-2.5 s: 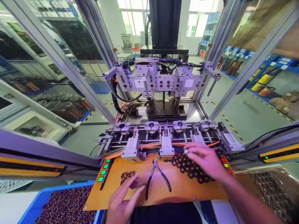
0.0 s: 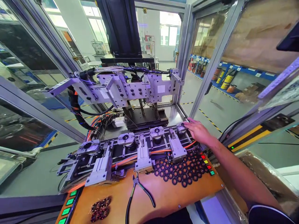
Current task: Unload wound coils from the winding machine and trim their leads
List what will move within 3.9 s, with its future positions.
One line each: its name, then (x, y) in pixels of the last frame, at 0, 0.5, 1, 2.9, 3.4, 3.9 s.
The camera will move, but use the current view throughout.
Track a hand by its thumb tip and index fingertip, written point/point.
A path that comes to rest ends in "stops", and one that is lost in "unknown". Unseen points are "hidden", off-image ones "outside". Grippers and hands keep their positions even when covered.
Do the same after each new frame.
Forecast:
copper-wound coil: (95, 217) (95, 217) (95, 217) outside outside outside
right hand: (186, 130)/(182, 126) (183, 130)/(181, 127) (215, 168)/(214, 170) unknown

